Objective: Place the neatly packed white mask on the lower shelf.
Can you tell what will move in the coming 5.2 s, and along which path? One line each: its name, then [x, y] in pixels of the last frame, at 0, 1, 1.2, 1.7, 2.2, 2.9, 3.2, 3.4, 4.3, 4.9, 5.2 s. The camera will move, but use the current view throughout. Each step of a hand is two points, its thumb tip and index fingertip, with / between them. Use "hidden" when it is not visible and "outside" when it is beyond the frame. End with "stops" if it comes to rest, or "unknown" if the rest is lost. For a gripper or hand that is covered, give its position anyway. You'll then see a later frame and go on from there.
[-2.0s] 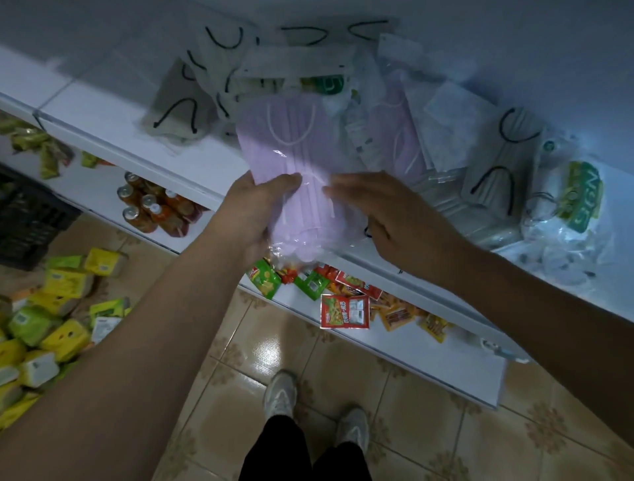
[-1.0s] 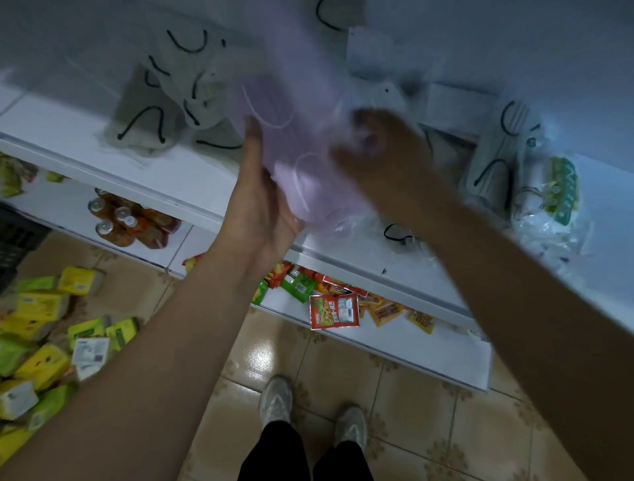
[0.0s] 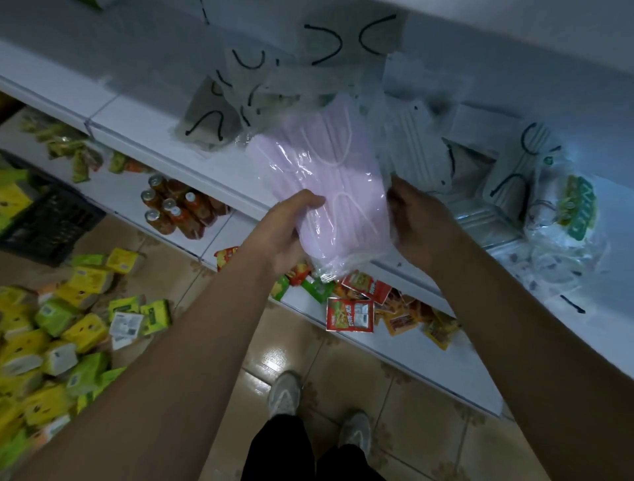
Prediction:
stack of purple mask packs: [327, 183] [321, 188] [345, 193] [234, 243] hidden hidden hidden outside hidden hidden hidden
left hand: [326, 205]/[332, 200] [315, 202]/[322, 195] [341, 218]/[343, 209] [315, 339]/[304, 226] unknown
right hand: [375, 184]/[360, 192] [431, 167]/[448, 152] [372, 164]/[386, 150] unknown

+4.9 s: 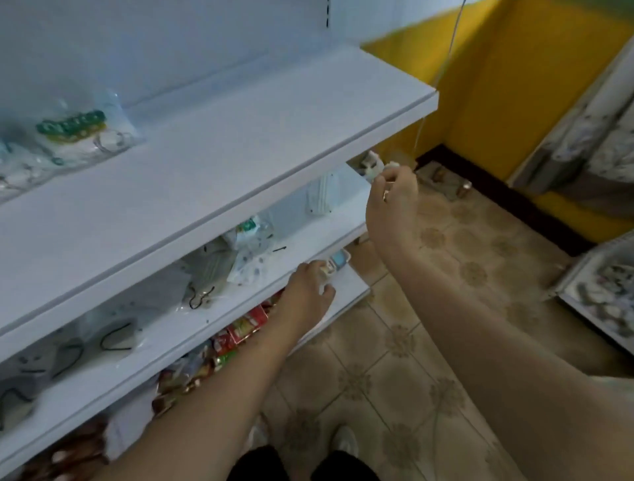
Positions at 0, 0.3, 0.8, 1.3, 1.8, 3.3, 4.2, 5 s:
stack of beige mask packs with black loops: [208, 276] [208, 276] [208, 276] [207, 269] [206, 273] [240, 233] [258, 242] [271, 223]
blue-patterned white mask pack: [250, 266] [250, 266] [286, 251] [280, 240] [290, 236] stops
plain white mask pack: [153, 268] [153, 268] [153, 268] [153, 268] [153, 268] [153, 268] [177, 255] [169, 272]
left hand: [330, 285]/[323, 267] [264, 264]/[248, 261] [284, 260]/[281, 254] [209, 272]/[188, 272] [213, 282]/[205, 277] [213, 247]/[214, 238] [183, 268]/[186, 277] [232, 257]/[233, 256]
right hand: [384, 178]/[380, 182] [326, 226]/[331, 217] [286, 251]/[291, 260] [280, 238]/[285, 230] [208, 269]/[215, 270] [247, 233]/[243, 231] [264, 248]/[262, 241] [285, 232]/[277, 221]

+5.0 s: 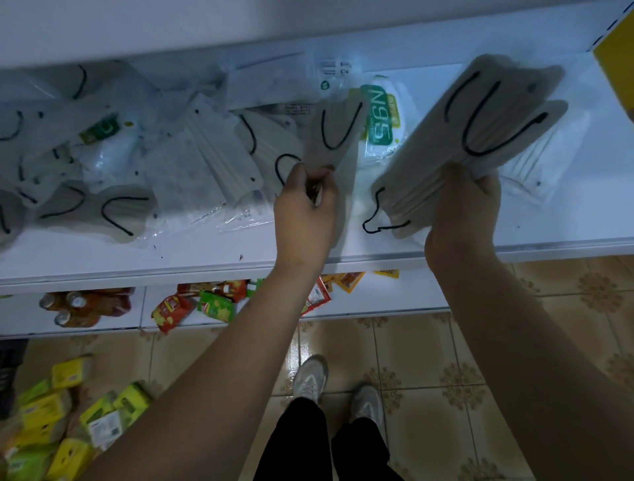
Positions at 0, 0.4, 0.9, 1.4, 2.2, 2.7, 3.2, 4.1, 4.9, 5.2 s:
stack of beige mask packs with black loops: [456, 144] [427, 166] [437, 172] [452, 188] hidden hidden hidden hidden hidden hidden
left hand: [324, 178]/[327, 176] [374, 181]/[382, 180] [321, 161]/[309, 166] [421, 182]/[420, 176] unknown
right hand: [445, 180]/[446, 151] [420, 167]/[413, 165] [433, 180]/[428, 172] [489, 186]/[476, 197] unknown

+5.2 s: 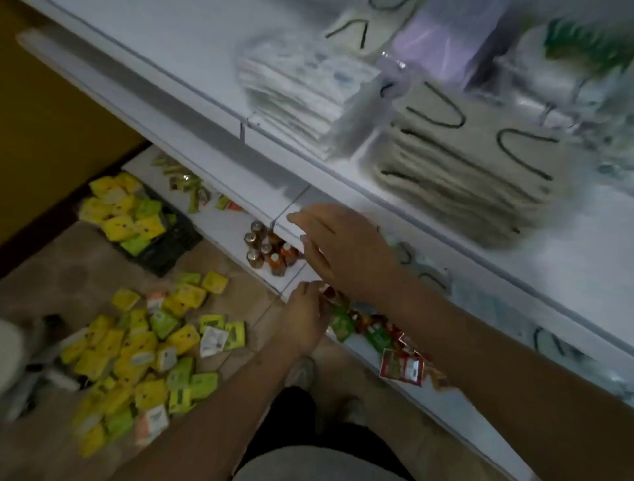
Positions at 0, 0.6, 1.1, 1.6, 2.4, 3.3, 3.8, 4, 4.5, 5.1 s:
stack of beige mask packs with black loops: [352, 234] [352, 234] [333, 225] [341, 248] [325, 236] [333, 222] [339, 224] [332, 224] [361, 225] [372, 224]
left hand: [326, 307]/[326, 286] [318, 255]/[324, 256] [327, 243]/[334, 236] [339, 266]/[340, 251] [333, 240]/[334, 241] [331, 226]/[309, 190] [329, 227]/[333, 207] [332, 204]/[337, 218] [357, 229]/[341, 207] [365, 216]/[370, 217]
right hand: [307, 234]/[297, 213] [349, 254]/[351, 256] [379, 265]/[403, 247] [404, 288]/[408, 286] [342, 245]/[339, 258] [385, 216]/[383, 194] [363, 207]/[364, 210] [340, 242]/[339, 234] [476, 198]/[479, 174] [381, 232]/[392, 236]

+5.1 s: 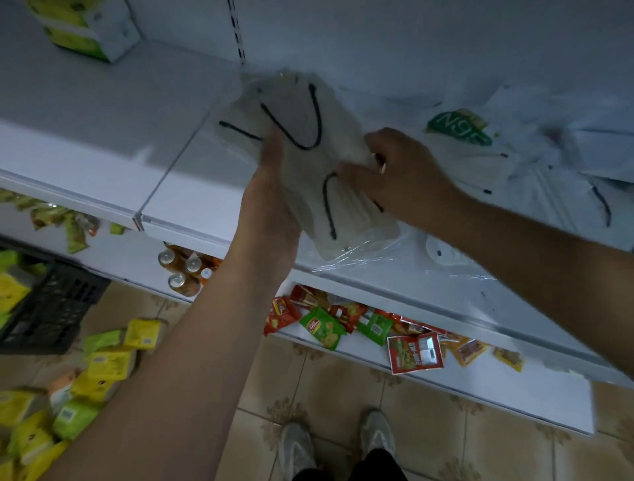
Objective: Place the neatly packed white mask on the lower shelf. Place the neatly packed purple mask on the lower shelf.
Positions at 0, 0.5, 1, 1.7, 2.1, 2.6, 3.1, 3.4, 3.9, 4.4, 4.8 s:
stack of beige mask packs with black loops: [317, 164] [331, 148] [111, 270] hidden hidden hidden hidden hidden hidden hidden hidden
bunch of blue-patterned white mask packs: hidden hidden hidden hidden hidden hidden hidden hidden [547, 216] [565, 263] [498, 256]
plain white mask pack: hidden hidden hidden hidden hidden hidden hidden hidden hidden outside [599, 227]
left hand: [294, 141]/[308, 146] [333, 195]/[327, 182] [199, 426]/[228, 318] unknown
right hand: [337, 168]/[359, 172] [337, 180]/[341, 135] unknown

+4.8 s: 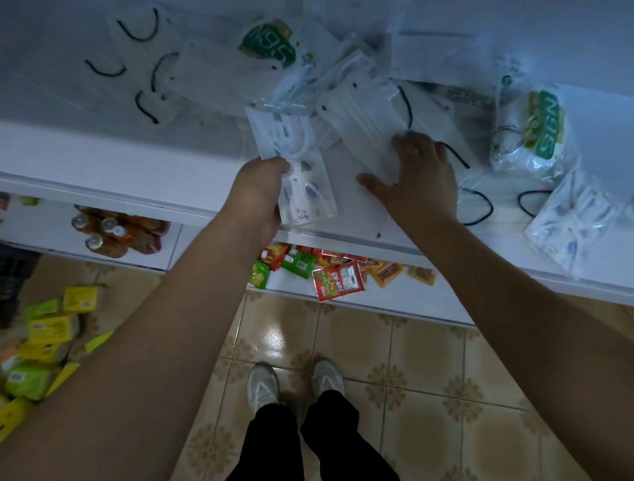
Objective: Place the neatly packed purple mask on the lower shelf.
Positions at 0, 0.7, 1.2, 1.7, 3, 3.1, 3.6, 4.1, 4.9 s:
bunch of blue-patterned white mask packs: [292, 164] [284, 191] [282, 202] [287, 202] [292, 189] [298, 179] [334, 186] [353, 159] [319, 153]
plain white mask pack: [367, 124] [435, 133] stops
left hand: [287, 173]/[299, 158] [282, 196]/[289, 197] [276, 208]/[285, 208] [286, 208]/[288, 199] [279, 159]/[308, 172] [309, 175]/[314, 187] [329, 175]/[324, 170] [321, 127]/[339, 132] [287, 130]/[318, 137]
right hand: [367, 175]/[398, 138] [329, 123]/[333, 107] [327, 124]/[338, 116] [365, 212]/[387, 173] [321, 194]/[312, 188] [310, 207]/[302, 207] [450, 53]/[452, 50] [383, 149]/[371, 131] [363, 165]/[357, 123]

